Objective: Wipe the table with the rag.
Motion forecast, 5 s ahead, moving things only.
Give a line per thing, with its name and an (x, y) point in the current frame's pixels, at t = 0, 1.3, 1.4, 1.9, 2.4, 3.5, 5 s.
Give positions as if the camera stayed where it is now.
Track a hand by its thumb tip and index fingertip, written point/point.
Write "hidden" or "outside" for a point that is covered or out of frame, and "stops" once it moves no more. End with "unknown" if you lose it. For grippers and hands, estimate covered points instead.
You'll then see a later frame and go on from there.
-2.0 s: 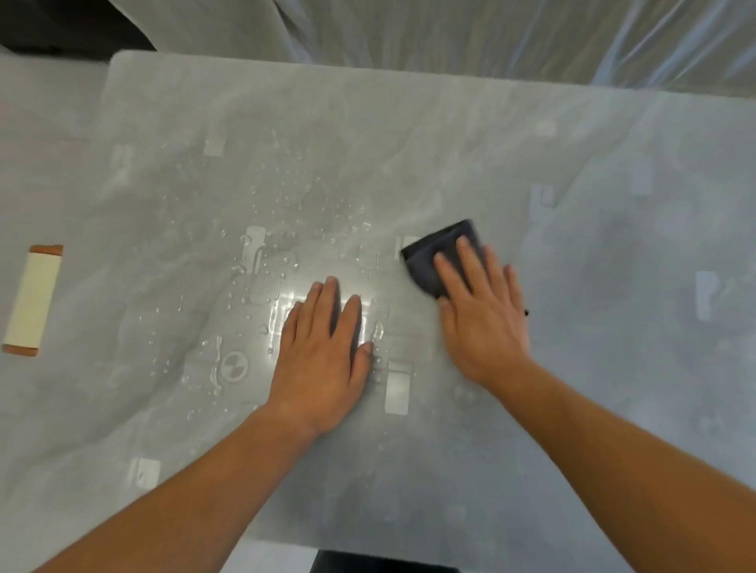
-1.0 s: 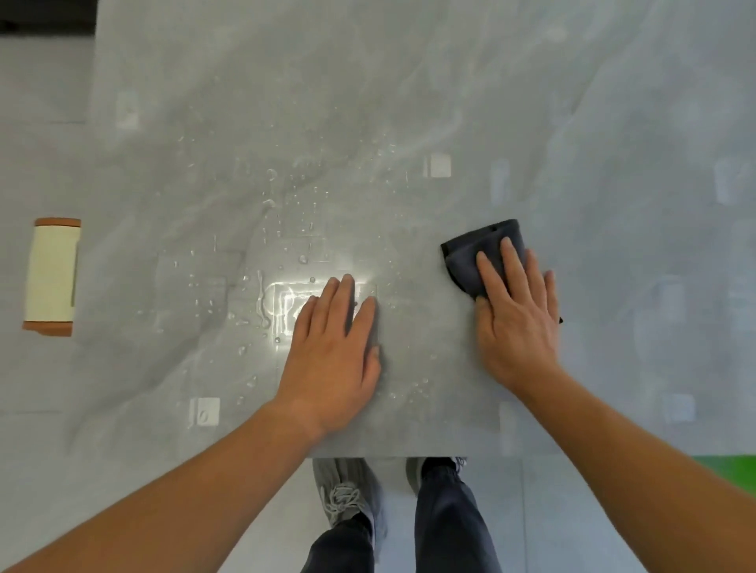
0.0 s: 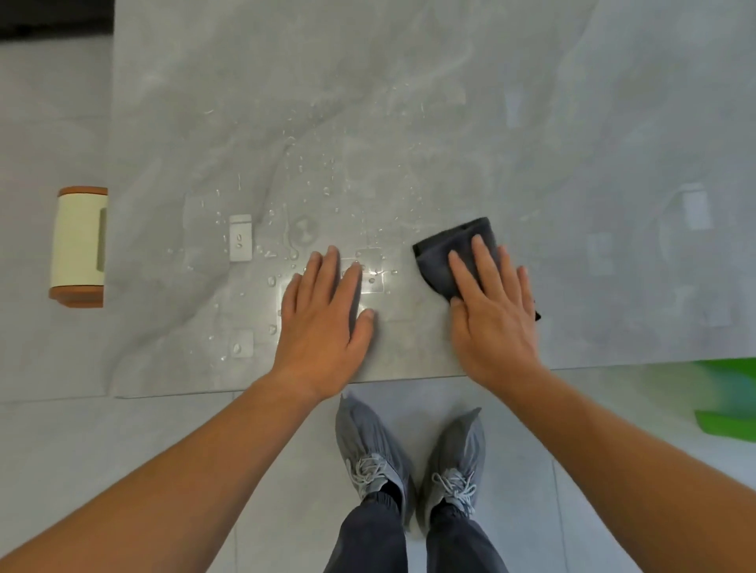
dark gray folded rag: (461, 260) (416, 193) (431, 153) (440, 102) (437, 30) outside (337, 66)
left hand: (367, 307)/(355, 260) (360, 237)/(338, 186) (359, 235)/(338, 184) (352, 214)/(341, 186) (350, 100)/(326, 65) (353, 95)/(329, 63) (297, 140)/(285, 107)
right hand: (459, 300)/(457, 255) (415, 219)/(417, 190) (423, 176)/(425, 139) (432, 126)/(435, 91) (426, 53)/(428, 18) outside (349, 92)/(335, 67)

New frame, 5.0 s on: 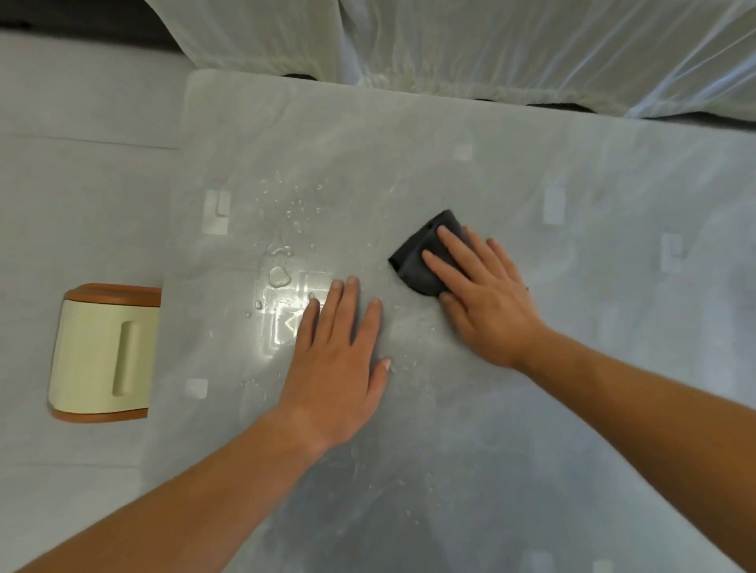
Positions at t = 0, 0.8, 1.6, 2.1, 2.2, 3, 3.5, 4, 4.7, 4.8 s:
dark gray folded rag: (432, 255) (419, 329) (444, 375) (435, 424) (407, 480) (423, 533) (332, 548) (324, 520) (369, 379) (369, 375)
left hand: (384, 351)/(370, 296) (372, 363)/(357, 300) (368, 468)/(352, 404) (359, 517)/(342, 448) (353, 522)/(336, 454) outside/(272, 502) outside/(256, 512) outside/(255, 515) (264, 485)/(257, 423) (270, 463)/(260, 401)
right hand: (443, 292)/(428, 251) (428, 371)/(413, 329) (437, 419)/(437, 367) (432, 469)/(428, 416) (418, 528)/(401, 474) outside/(417, 517) outside/(327, 539) (317, 567)/(318, 512) (356, 412)/(367, 363) (352, 410)/(361, 361)

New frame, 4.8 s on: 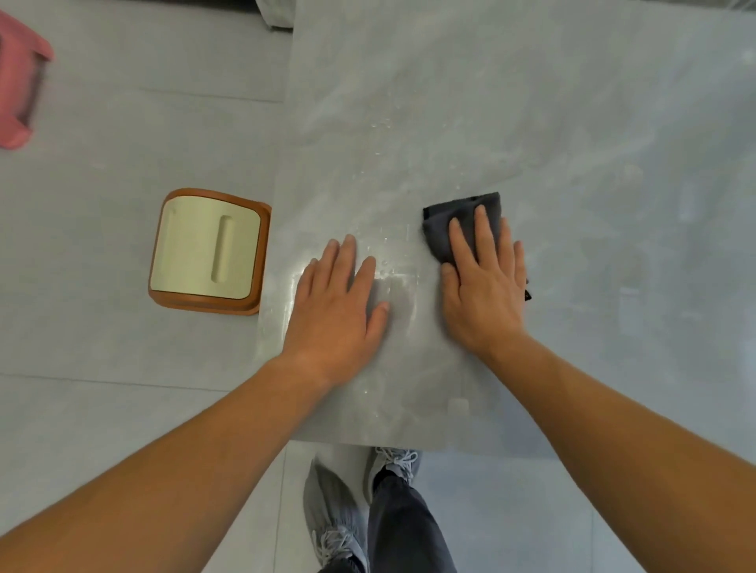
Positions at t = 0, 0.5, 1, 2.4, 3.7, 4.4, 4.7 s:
dark gray folded rag: (465, 230) (458, 179) (457, 122) (449, 59) (421, 12) (376, 39) (411, 22)
left hand: (383, 294)/(367, 250) (396, 254)/(381, 226) (411, 142)/(395, 102) (396, 121)/(393, 101) (383, 122)/(378, 83) (374, 146)/(361, 97) (370, 158)/(356, 118)
right hand: (448, 263)/(456, 220) (453, 216)/(451, 177) (455, 157)/(449, 122) (457, 22)/(487, 16) (410, 32)/outside (370, 69)/(366, 34) (400, 49)/(407, 13)

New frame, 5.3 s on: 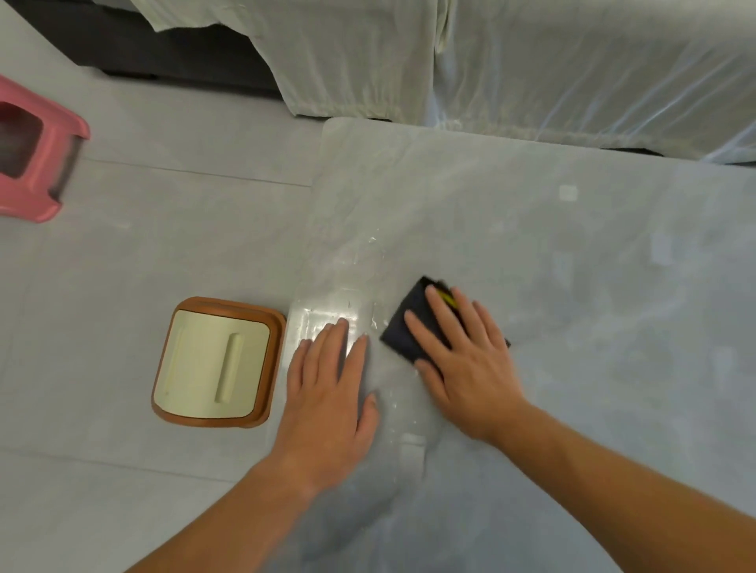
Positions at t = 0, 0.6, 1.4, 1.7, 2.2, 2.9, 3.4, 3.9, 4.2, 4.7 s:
dark gray folded rag: (424, 321) (421, 368) (393, 515) (428, 490) (398, 521) (360, 474) (397, 365) (413, 266) (392, 139) (337, 128)
left hand: (372, 391)/(361, 339) (354, 468)/(345, 416) (323, 544)/(328, 487) outside/(314, 522) outside/(302, 520) (292, 541)/(296, 476) (333, 397)/(325, 350) (344, 321)/(337, 288) (336, 313)/(331, 279) (341, 322)/(333, 272)
right hand: (420, 356)/(413, 311) (421, 400)/(412, 355) (387, 555)/(386, 499) (417, 522)/(429, 469) (381, 554)/(400, 501) (350, 512)/(357, 457) (393, 399)/(392, 353) (408, 294)/(413, 254) (382, 161)/(393, 124) (333, 155)/(334, 116)

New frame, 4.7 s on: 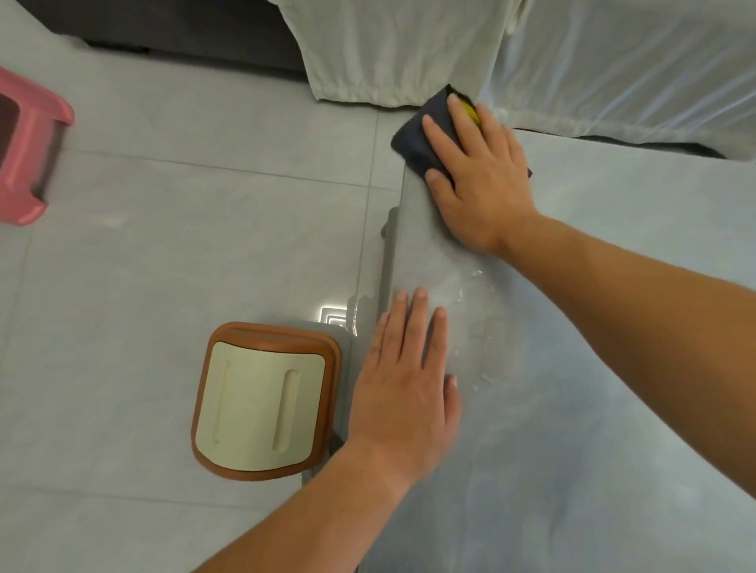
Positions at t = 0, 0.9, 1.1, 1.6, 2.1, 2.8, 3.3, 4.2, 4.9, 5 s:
dark gray folded rag: (436, 135) (469, 254) (473, 302) (483, 318) (440, 316) (449, 433) (467, 476) (412, 473) (478, 564) (523, 548)
left hand: (447, 375)/(431, 312) (443, 428)/(426, 364) (446, 446)/(427, 380) (443, 485)/(428, 421) (452, 522)/(430, 454) outside/(428, 509) outside/(420, 551) outside outside outside
right hand: (431, 170)/(429, 119) (474, 291)/(463, 240) (486, 336)/(460, 291) (491, 353)/(474, 303) (448, 350)/(430, 298) (457, 474)/(433, 423) (473, 518)/(458, 462) (417, 516)/(402, 459) outside/(477, 549) outside/(522, 527)

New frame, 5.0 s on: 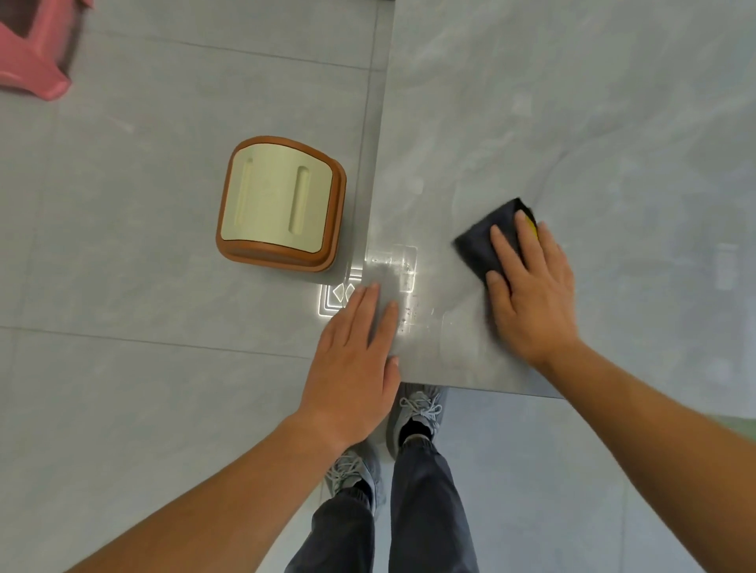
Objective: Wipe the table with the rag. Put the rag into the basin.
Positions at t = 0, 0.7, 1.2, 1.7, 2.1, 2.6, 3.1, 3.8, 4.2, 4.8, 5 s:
dark gray folded rag: (497, 241) (398, 296) (433, 331) (421, 329) (424, 357) (553, 342) (565, 365) outside outside outside outside
left hand: (394, 356)/(388, 301) (384, 395)/(365, 337) (397, 407)/(366, 351) (377, 363)/(364, 324) (402, 322)/(373, 289) (464, 352)/(428, 301) (564, 348)/(530, 331) outside/(749, 396) outside outside outside
right hand: (492, 269)/(497, 230) (403, 331)/(383, 291) (443, 365)/(426, 324) (421, 363)/(412, 320) (431, 388)/(404, 352) (538, 365)/(556, 324) (576, 347)/(594, 337) outside outside outside outside

